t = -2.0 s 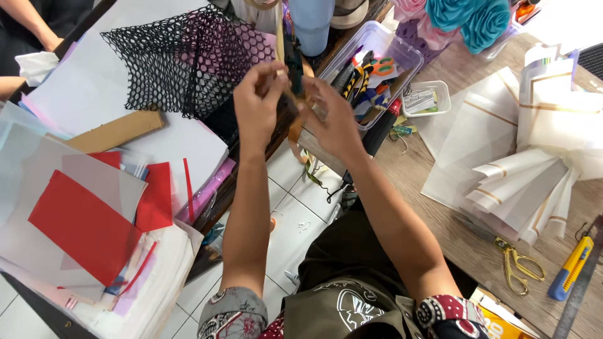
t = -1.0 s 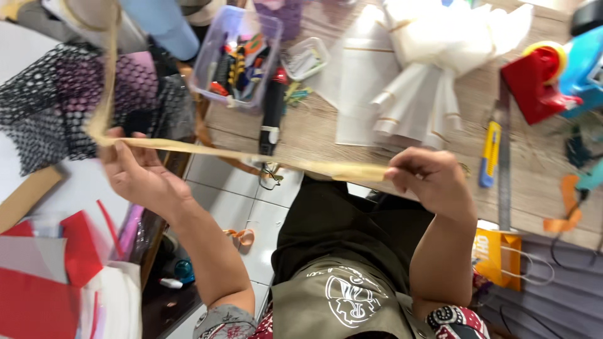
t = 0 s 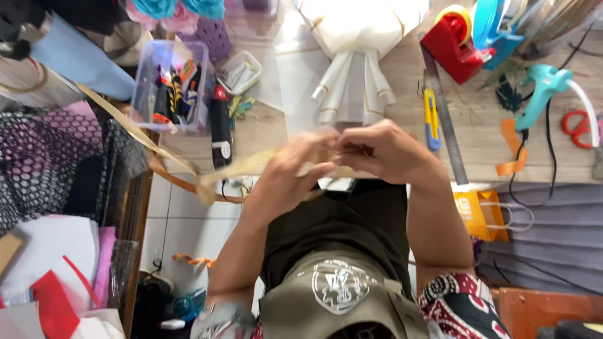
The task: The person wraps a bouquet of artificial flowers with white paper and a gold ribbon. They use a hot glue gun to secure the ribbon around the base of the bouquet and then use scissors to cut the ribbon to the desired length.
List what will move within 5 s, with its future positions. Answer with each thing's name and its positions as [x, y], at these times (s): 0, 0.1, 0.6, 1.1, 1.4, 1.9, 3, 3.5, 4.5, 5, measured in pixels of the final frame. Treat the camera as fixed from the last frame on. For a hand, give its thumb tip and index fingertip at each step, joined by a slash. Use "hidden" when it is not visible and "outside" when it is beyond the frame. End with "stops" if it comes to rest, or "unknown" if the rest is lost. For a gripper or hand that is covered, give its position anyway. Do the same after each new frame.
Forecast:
gold satin ribbon: [250, 165] [333, 167] [326, 168] [320, 153] [343, 173] [351, 177] [366, 196] [337, 178] [311, 125] [328, 114]
left hand: [335, 165]/[337, 137] [332, 163]/[327, 168] [339, 177]/[339, 130] [284, 140]/[283, 124] [318, 178]/[318, 178] [351, 182]/[352, 172] [352, 193]/[353, 186] [271, 170]/[273, 158] [347, 59]/[344, 61] [357, 72]/[354, 74]
right hand: [337, 160]/[344, 159] [348, 164]/[359, 163] [357, 163]/[366, 162] [384, 159]/[388, 161] [377, 173]/[382, 173] [356, 176]/[363, 174] [404, 152]/[385, 147] [400, 178]/[403, 184] [507, 90]/[503, 103] [533, 111]/[543, 103]

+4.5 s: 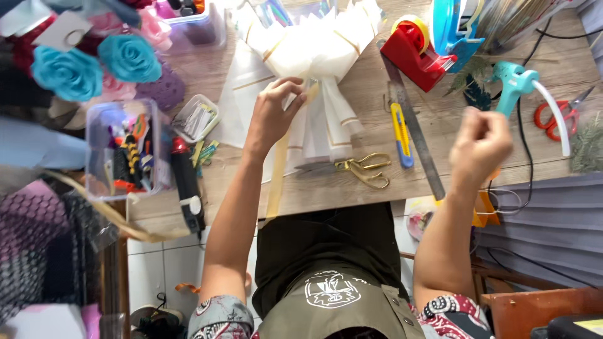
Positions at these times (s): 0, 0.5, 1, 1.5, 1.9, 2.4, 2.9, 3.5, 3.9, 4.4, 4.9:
gold satin ribbon: [279, 169] [293, 160] [283, 165] [275, 163] [276, 164] [275, 165] [275, 164] [279, 167] [303, 170] [345, 165] [298, 180]
teal hot glue gun: [513, 85] [509, 93] [508, 94] [370, 108] [360, 101] [360, 100] [360, 100] [523, 96] [487, 120] [477, 118] [467, 115]
left hand: [304, 96]/[301, 99] [316, 111]/[314, 112] [306, 110]/[305, 109] [288, 104]/[288, 103] [294, 105]/[294, 104] [292, 103]/[292, 102] [293, 104]/[293, 104] [301, 107]/[301, 112] [349, 118]/[348, 118] [388, 122]/[389, 122] [335, 137]/[334, 137]
right hand: [473, 109]/[471, 122] [505, 111]/[514, 102] [485, 103]/[483, 107] [358, 124]/[381, 136] [350, 112]/[372, 124] [349, 111]/[372, 121] [348, 112]/[371, 120] [507, 94]/[489, 112] [470, 122]/[480, 127] [455, 134]/[507, 125] [340, 142]/[340, 138]

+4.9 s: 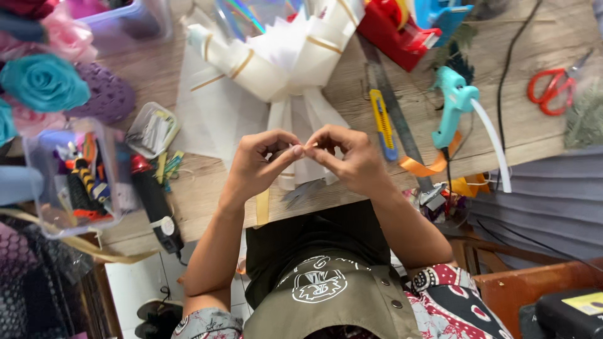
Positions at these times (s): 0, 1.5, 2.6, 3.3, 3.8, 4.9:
gold satin ribbon: [263, 202] [284, 88] [255, 186] [255, 177] [259, 176] [267, 170]
white paper-wrapped bouquet: [287, 80] [283, 73] [285, 67] [296, 69] [300, 69] [314, 85]
left hand: [300, 148]/[300, 147] [281, 91]/[270, 96] [268, 83]/[266, 95] [283, 96]/[277, 96] [279, 92]/[280, 94] [290, 103]/[291, 103]
right hand: [307, 154]/[306, 149] [302, 101]/[287, 86] [287, 74]/[326, 60] [289, 79]/[304, 50] [297, 76]/[309, 46] [327, 83]/[329, 52]

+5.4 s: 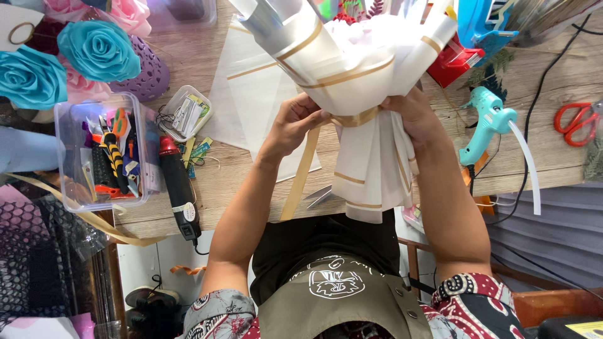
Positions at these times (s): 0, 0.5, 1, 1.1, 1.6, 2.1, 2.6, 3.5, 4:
gold satin ribbon: [303, 168] [303, 165] [339, 107] [340, 108] [302, 201] [319, 115] [277, 118] [384, 118] [376, 127]
white paper-wrapped bouquet: [358, 94] [351, 84] [352, 86] [352, 85] [337, 95] [336, 101] [302, 101] [291, 88] [300, 91]
left hand: [332, 111]/[335, 102] [322, 101]/[324, 98] [323, 100]/[325, 94] [320, 100]/[324, 93] [345, 119]/[336, 99] [325, 114]/[330, 103] [275, 117]/[291, 109] [269, 90]/[282, 99] [283, 114]/[252, 86]
right hand: [382, 102]/[379, 76] [364, 88]/[362, 64] [360, 90]/[365, 65] [358, 93]/[364, 68] [333, 115]/[354, 74] [359, 96]/[347, 96] [341, 114]/[313, 136] [436, 122]/[430, 132] [409, 136]/[404, 147]

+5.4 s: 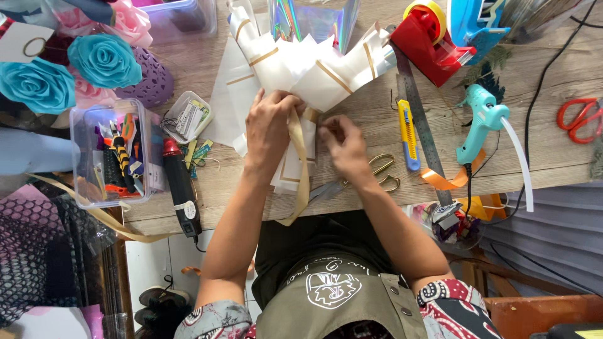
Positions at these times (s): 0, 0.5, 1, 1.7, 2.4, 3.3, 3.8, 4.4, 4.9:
gold satin ribbon: [300, 151] [302, 150] [293, 148] [291, 148] [298, 150] [305, 142] [319, 149] [310, 159] [319, 166]
white paper-wrapped bouquet: [301, 94] [305, 93] [303, 92] [300, 94] [291, 89] [293, 86] [309, 96] [308, 99] [315, 100]
teal hot glue gun: [483, 118] [483, 118] [483, 118] [483, 118] [483, 118] [483, 118] [483, 118] [488, 105] [366, 130]
left hand: [304, 107]/[302, 106] [307, 104]/[302, 104] [293, 99]/[291, 104] [296, 104]/[293, 107] [297, 103]/[291, 103] [273, 98]/[284, 105] [308, 113]/[304, 113] [302, 127]/[307, 117] [314, 135]/[316, 128]
right hand: [321, 129]/[321, 125] [319, 139]/[318, 111] [313, 133]/[317, 114] [313, 134]/[319, 115] [307, 128]/[298, 106] [318, 122]/[297, 98] [398, 132]/[394, 133] [469, 116]/[479, 111] [358, 145]/[371, 139]

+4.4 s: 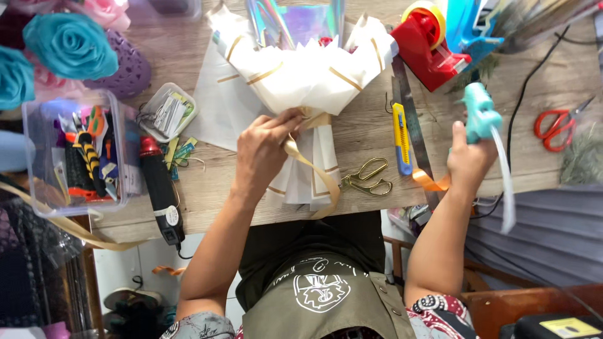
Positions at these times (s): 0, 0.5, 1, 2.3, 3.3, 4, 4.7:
gold satin ribbon: [306, 162] [314, 169] [315, 167] [316, 158] [311, 146] [303, 148] [298, 149]
white paper-wrapped bouquet: [306, 99] [313, 100] [309, 99] [319, 102] [311, 97] stops
teal hot glue gun: [480, 113] [366, 134] [355, 125] [470, 124] stops
left hand: [299, 128]/[304, 118] [310, 136]/[313, 129] [311, 137]/[314, 130] [309, 119]/[309, 122] [300, 114]/[297, 116] [289, 117]/[296, 115] [291, 116]/[294, 116]
right hand: [460, 122]/[468, 118] [355, 148]/[368, 142] [341, 138]/[365, 134] [442, 155]/[448, 168] [331, 141]/[331, 119] [327, 140]/[311, 113] [323, 131]/[308, 122]

